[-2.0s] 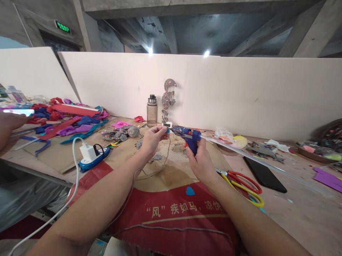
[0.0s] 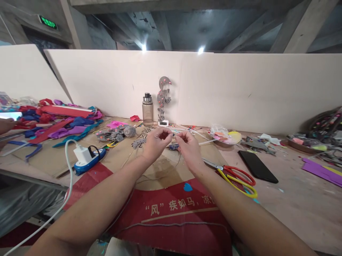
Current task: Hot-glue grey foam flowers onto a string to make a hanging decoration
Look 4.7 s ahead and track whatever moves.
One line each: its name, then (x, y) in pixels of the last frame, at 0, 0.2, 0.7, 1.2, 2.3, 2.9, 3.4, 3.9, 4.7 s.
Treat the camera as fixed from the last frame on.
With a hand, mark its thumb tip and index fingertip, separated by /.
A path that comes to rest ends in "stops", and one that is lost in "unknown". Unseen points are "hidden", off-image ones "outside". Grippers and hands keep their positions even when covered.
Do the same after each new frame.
blue hot glue gun: (174, 146) (174, 146) (174, 146) (174, 146) (174, 146) (174, 146) (180, 148) (192, 130) hidden
long grey string: (167, 173) (165, 175) (167, 174) (168, 171) (164, 175) (183, 178) (173, 173) stops
small blue foam piece: (174, 134) (173, 134) (174, 134) (177, 137) (174, 138) (145, 118) (163, 123) (161, 125) (162, 126)
left hand: (172, 135)/(172, 135) (172, 133)/(171, 135) (172, 135)/(172, 136) (176, 136)/(177, 139) (174, 137)/(172, 139) (145, 118)/(143, 119) (160, 122)/(158, 124) (159, 124)/(158, 126) (161, 125)/(160, 127)
right hand: (176, 136)/(177, 138) (174, 136)/(175, 138) (176, 135)/(178, 139) (180, 136)/(180, 139) (179, 142)/(179, 140) (174, 144)/(174, 149) (184, 154)/(188, 155) (185, 138)/(187, 139) unknown

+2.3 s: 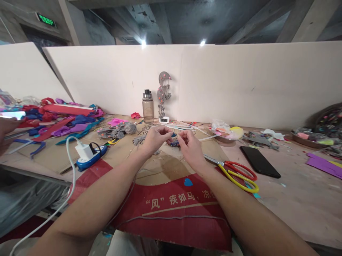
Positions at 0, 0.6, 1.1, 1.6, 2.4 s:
blue hot glue gun: (174, 143) (174, 143) (181, 144) (192, 125) hidden
long grey string: (165, 171) (183, 173) (173, 169) stops
small blue foam piece: (174, 134) (145, 114) (162, 119) (161, 121) (162, 122)
left hand: (174, 133)/(172, 135) (144, 114)/(143, 115) (159, 118)/(158, 120) (159, 120)/(157, 122) (161, 121)/(160, 123)
right hand: (179, 138)/(179, 136) (174, 140)/(174, 145) (185, 150)/(189, 151) (185, 134)/(187, 135) unknown

